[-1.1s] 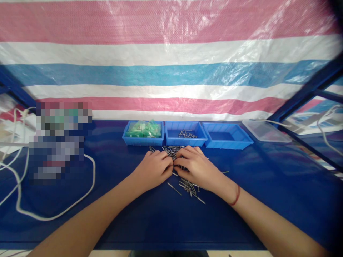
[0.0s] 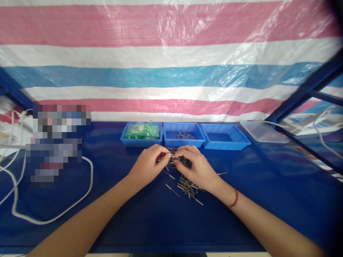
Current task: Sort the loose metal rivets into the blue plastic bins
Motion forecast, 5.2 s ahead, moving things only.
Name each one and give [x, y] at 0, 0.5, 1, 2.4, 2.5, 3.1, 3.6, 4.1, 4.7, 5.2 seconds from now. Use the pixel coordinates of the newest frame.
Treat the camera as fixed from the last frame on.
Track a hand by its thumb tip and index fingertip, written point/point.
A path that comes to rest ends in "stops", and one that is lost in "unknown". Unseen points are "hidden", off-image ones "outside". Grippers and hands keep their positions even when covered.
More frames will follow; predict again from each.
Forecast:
metal rivet: hidden hidden hidden hidden hidden hidden [175, 157] [175, 159] [181, 135] hidden
left hand: [170, 156]/[170, 158] [173, 156]/[173, 158] [173, 156]/[174, 156] [170, 163]/[166, 162] [170, 162]/[166, 162] [170, 158]/[168, 160] [175, 159]/[177, 160] [177, 161]/[175, 164] [172, 158]/[172, 152] [173, 165]/[176, 156]
right hand: [177, 161]/[174, 160] [175, 161]/[171, 163] [178, 157]/[179, 157] [177, 159]/[173, 159] [177, 160]/[173, 160] [177, 158]/[174, 159] [178, 157]/[178, 158] [177, 161]/[173, 160] [186, 141]/[183, 138] [188, 151]/[183, 151]

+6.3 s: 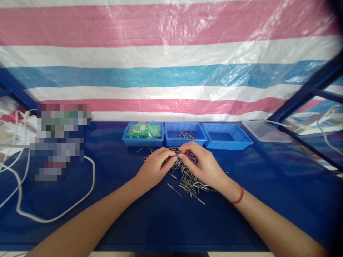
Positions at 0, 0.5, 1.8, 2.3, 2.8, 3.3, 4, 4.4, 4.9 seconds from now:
metal rivet: [139, 150] [139, 150] hidden [174, 152] [178, 156] [179, 157] hidden hidden hidden
left hand: [175, 159]/[178, 159] [177, 161]/[178, 159] [139, 151]/[136, 152] [170, 155]/[169, 158] [179, 160]/[177, 162] [179, 162]/[178, 163] [180, 165]/[181, 156] [182, 176]/[180, 158] [181, 174]/[181, 158]
right hand: [181, 156]/[179, 155] [180, 158]/[178, 159] [187, 148]/[185, 145] [180, 157]/[179, 156] [180, 159]/[181, 160] [182, 159]/[181, 160] [196, 135]/[196, 131] [194, 170]/[195, 163] [193, 169]/[189, 163]

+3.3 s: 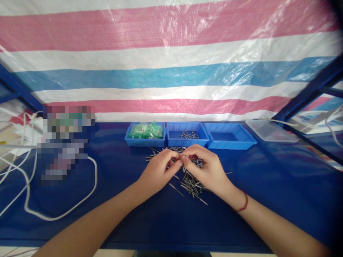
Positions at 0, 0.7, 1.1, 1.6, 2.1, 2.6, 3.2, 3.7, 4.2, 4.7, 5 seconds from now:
metal rivet: hidden hidden hidden hidden hidden hidden hidden [183, 157] [181, 156] [182, 157] [184, 133]
left hand: [181, 162]/[180, 163] [182, 165]/[183, 155] [184, 175]/[182, 158] [183, 173]/[182, 158] [184, 172]/[183, 157] [178, 162]/[179, 157] [179, 165]/[182, 156] [183, 161]/[183, 153] [180, 159]/[181, 156] [181, 160]/[182, 158] [178, 161]/[182, 154]
right hand: [184, 158]/[183, 160] [198, 135]/[198, 131] [196, 170]/[197, 162] [195, 169]/[191, 163] [193, 164]/[189, 164] [200, 159]/[193, 161] [190, 171]/[193, 173] [187, 159]/[185, 162] [183, 160]/[180, 163] [184, 160]/[187, 159] [187, 133]/[187, 131]

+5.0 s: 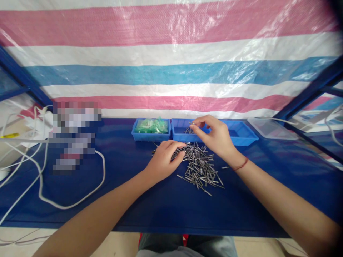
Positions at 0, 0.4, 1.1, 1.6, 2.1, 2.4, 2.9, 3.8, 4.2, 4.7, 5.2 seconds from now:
metal rivet: hidden hidden hidden hidden hidden [183, 152] [185, 149] [187, 145] [195, 133] hidden hidden
left hand: [184, 153]/[187, 147] [186, 158]/[190, 155] [183, 157]/[185, 157] [182, 158]/[187, 158] [180, 158]/[186, 158] [182, 154]/[188, 150] [188, 153]/[186, 148] [182, 149]/[184, 147] [185, 151]/[185, 146] [184, 154]/[187, 153] [183, 155]/[186, 155]
right hand: [192, 127]/[193, 125] [194, 138]/[192, 134] [189, 155]/[187, 156] [197, 162]/[197, 166] [188, 167]/[188, 172] [187, 163]/[183, 165] [189, 150]/[186, 151] [189, 149]/[186, 147] [197, 136]/[195, 137] [192, 175]/[188, 176] [187, 168]/[184, 173]

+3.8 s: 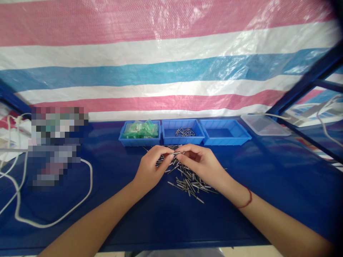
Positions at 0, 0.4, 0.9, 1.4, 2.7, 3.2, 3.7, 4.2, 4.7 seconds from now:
metal rivet: [176, 153] [183, 140] hidden hidden hidden hidden hidden hidden hidden
metal rivet: hidden hidden hidden hidden [174, 156] [173, 156] [175, 156] [191, 137] hidden
left hand: [171, 157]/[173, 155] [174, 159]/[175, 153] [174, 162]/[177, 160] [173, 163]/[177, 162] [171, 156]/[171, 157] [171, 155]/[172, 157] [170, 155]/[173, 155] [169, 154]/[170, 149] [177, 170]/[179, 171]
right hand: [177, 158]/[175, 154] [185, 143]/[184, 143] [182, 184]/[179, 186] [178, 177]/[175, 182] [174, 157]/[175, 168] [174, 160]/[174, 169] [174, 163]/[176, 162] [191, 139]/[192, 143] [193, 144]/[191, 147]

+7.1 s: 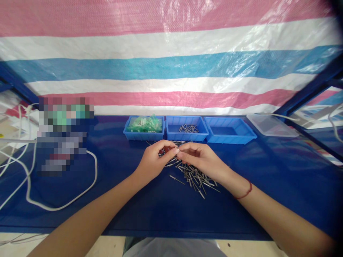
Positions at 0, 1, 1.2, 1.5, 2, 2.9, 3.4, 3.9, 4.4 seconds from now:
metal rivet: [178, 151] [178, 126] hidden hidden hidden hidden hidden hidden hidden
metal rivet: hidden hidden hidden hidden hidden [177, 156] [178, 143] [183, 130] hidden
left hand: [177, 150]/[176, 150] [178, 166]/[177, 164] [179, 170]/[179, 167] [177, 168]/[174, 164] [174, 163]/[169, 162] [181, 159]/[178, 163] [175, 152]/[175, 152] [176, 160]/[175, 161] [181, 169]/[185, 168]
right hand: [178, 155]/[176, 155] [181, 126]/[178, 121] [183, 135]/[179, 129] [182, 151]/[179, 150] [181, 159]/[176, 161] [181, 156]/[181, 158] [184, 147]/[180, 146] [185, 131]/[185, 132] [193, 145]/[192, 150]

